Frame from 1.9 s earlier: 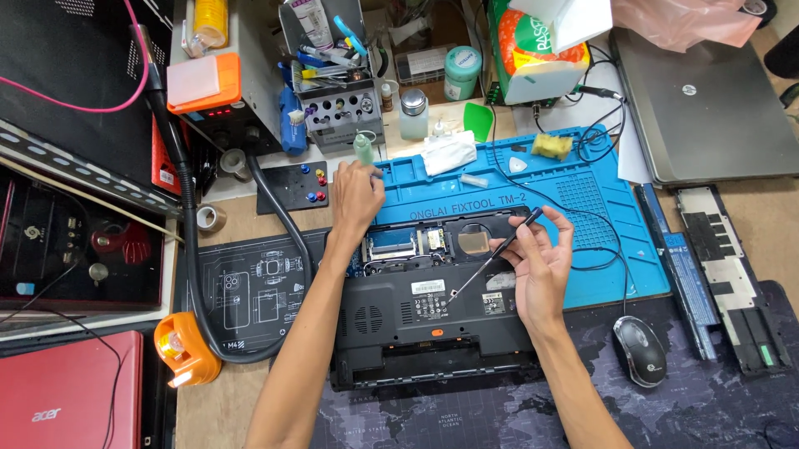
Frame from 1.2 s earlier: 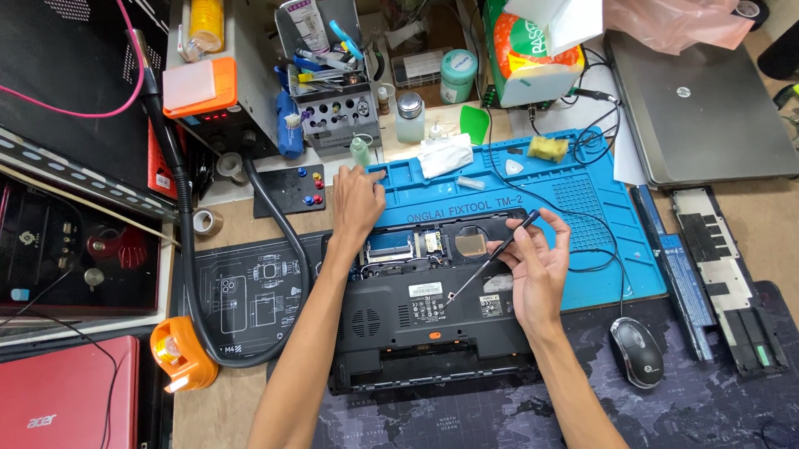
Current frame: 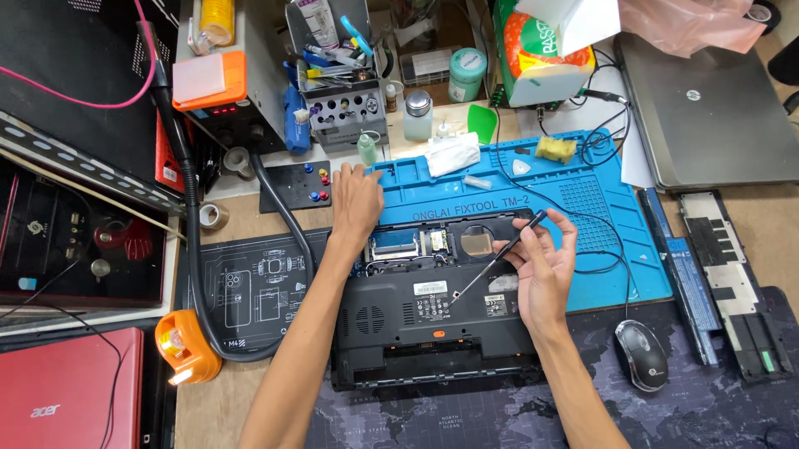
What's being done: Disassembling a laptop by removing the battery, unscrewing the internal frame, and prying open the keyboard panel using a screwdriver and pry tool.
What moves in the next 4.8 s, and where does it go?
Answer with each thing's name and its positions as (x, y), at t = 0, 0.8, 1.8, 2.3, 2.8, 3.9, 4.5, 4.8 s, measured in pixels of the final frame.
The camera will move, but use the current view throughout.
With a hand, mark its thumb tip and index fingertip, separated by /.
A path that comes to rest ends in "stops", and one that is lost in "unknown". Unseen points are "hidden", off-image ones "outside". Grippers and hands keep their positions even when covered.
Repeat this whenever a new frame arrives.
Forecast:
black precision screwdriver: (502, 252) (503, 253) (443, 246) (309, 261) (308, 264) (297, 250) stops
left hand: (373, 183)/(378, 177) (376, 190)/(380, 177) (325, 310)/(322, 282) (324, 309)/(316, 278) (323, 311)/(319, 281) stops
right hand: (527, 232)/(551, 214) (529, 233)/(552, 214) (467, 229)/(499, 213) (314, 254)/(311, 236) (297, 257)/(314, 248) (279, 256)/(290, 238) (273, 260)/(282, 237) (279, 255)/(289, 233)

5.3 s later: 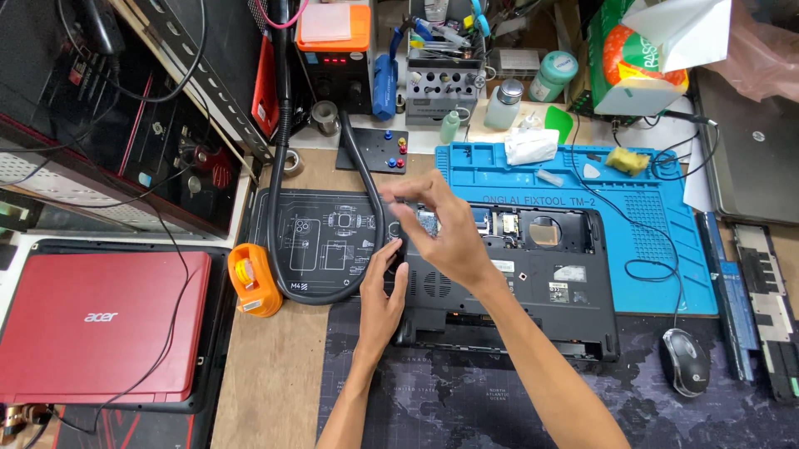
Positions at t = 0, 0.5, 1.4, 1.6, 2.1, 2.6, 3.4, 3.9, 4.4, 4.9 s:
black precision screwdriver: (402, 212) (409, 208) (438, 209) (466, 207) (637, 190) (700, 197) (679, 183) (682, 175) (672, 179) (672, 176)
left hand: (404, 265)/(403, 240) (402, 263)/(403, 240) (405, 260)/(403, 238) (421, 247)/(415, 222) (465, 171)/(478, 166) (474, 153)/(488, 140) (598, 219)/(600, 210) stops
right hand: (391, 208)/(391, 192) (411, 202)/(414, 186) (443, 200)/(450, 185) (482, 196)/(505, 176) (666, 187)/(711, 184) (719, 194)/(756, 188) (686, 160)/(712, 165) (690, 156)/(705, 153) (676, 163)/(705, 159) (676, 161)/(691, 153)

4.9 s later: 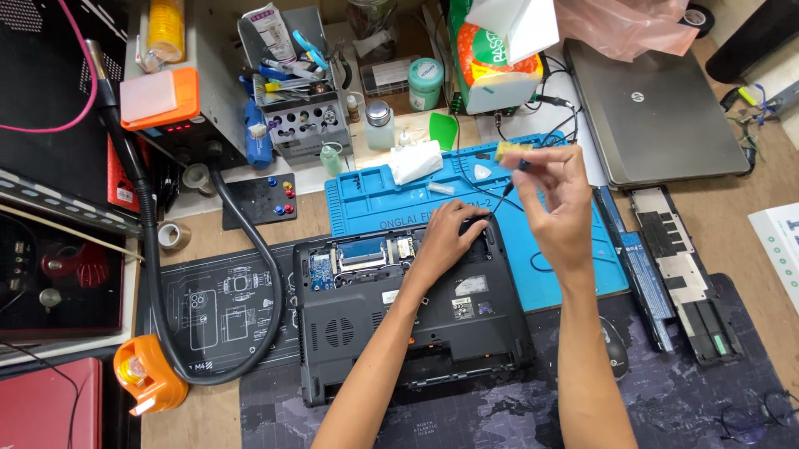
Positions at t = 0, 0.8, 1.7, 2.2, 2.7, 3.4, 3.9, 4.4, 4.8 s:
black precision screwdriver: (511, 186) (512, 185) (512, 187) (513, 190) (521, 209) (347, 199) (262, 154) hidden hidden
left hand: (487, 223)/(489, 212) (485, 222)/(489, 212) (483, 222)/(487, 214) (482, 218)/(486, 211) (359, 190)/(359, 185) (310, 261)/(307, 239) (295, 260)/(297, 241) (298, 262)/(302, 243) (304, 290)/(294, 261)
right hand: (510, 169)/(520, 159) (519, 168)/(526, 158) (512, 172)/(538, 163) (532, 169)/(554, 158) (552, 194)/(587, 194) (357, 197)/(368, 189) (265, 159)/(257, 162) (347, 191)/(340, 186) (467, 295)/(481, 264)

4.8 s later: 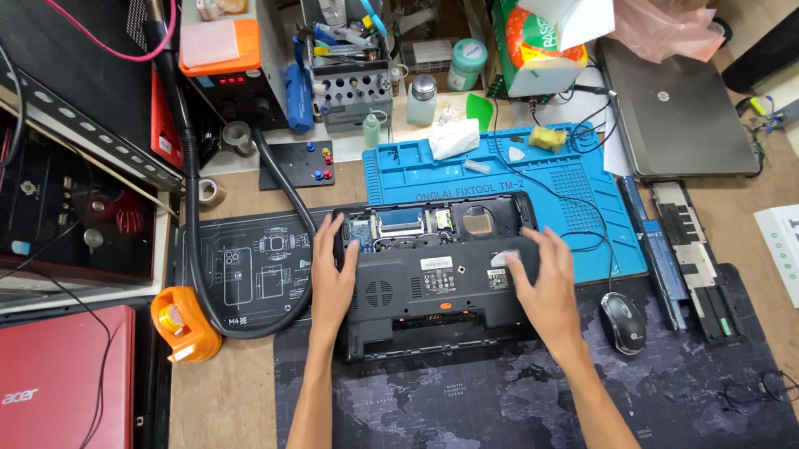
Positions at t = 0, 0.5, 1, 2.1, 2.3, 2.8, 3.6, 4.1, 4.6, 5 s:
black laptop with exposed underside: (441, 277) (443, 277) (436, 299) stops
thin dark pry tool: hidden hidden hidden hidden (407, 74) (450, 218) (459, 234) stops
left hand: (353, 243)/(343, 215) (355, 289)/(339, 262) (366, 301)/(352, 277) (407, 243)/(396, 229) (406, 243)/(395, 228) (417, 241)/(415, 228) (439, 234)/(442, 227) stops
right hand: (509, 258)/(523, 230) (519, 268)/(529, 256) (508, 291)/(524, 270) (366, 87)/(366, 82) (429, 69)/(433, 70) (476, 232)/(477, 211) (476, 230)/(469, 230) stops

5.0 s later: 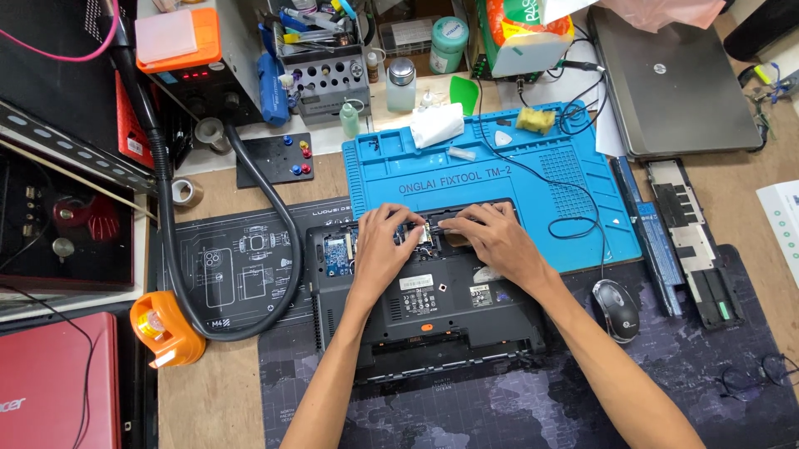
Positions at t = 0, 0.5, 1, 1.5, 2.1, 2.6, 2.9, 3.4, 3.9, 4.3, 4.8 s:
thin dark pry tool: (441, 229) (440, 230) (441, 232) (438, 234) (438, 234) (447, 212) (448, 209) (447, 208) (453, 205) stops
small white-labelled wireless card: (424, 233) (424, 233) (424, 233) (424, 233) (424, 233) (422, 233) (422, 232) (409, 221) (385, 136) (393, 142) (394, 145)
left hand: (421, 230)/(422, 226) (422, 231)/(422, 226) (421, 231)/(421, 226) (421, 232)/(422, 226) (421, 231)/(421, 226) (428, 246)/(425, 223) (427, 243)/(427, 225) (418, 222)/(417, 215) (387, 138)/(385, 128) (389, 146)/(388, 139) (413, 182)/(412, 179)
right hand: (460, 226)/(446, 227) (459, 228)/(445, 228) (458, 233)/(450, 233) (456, 234)/(447, 236) (455, 235)/(446, 235) (468, 217)/(460, 211) (469, 214)/(462, 207) stops

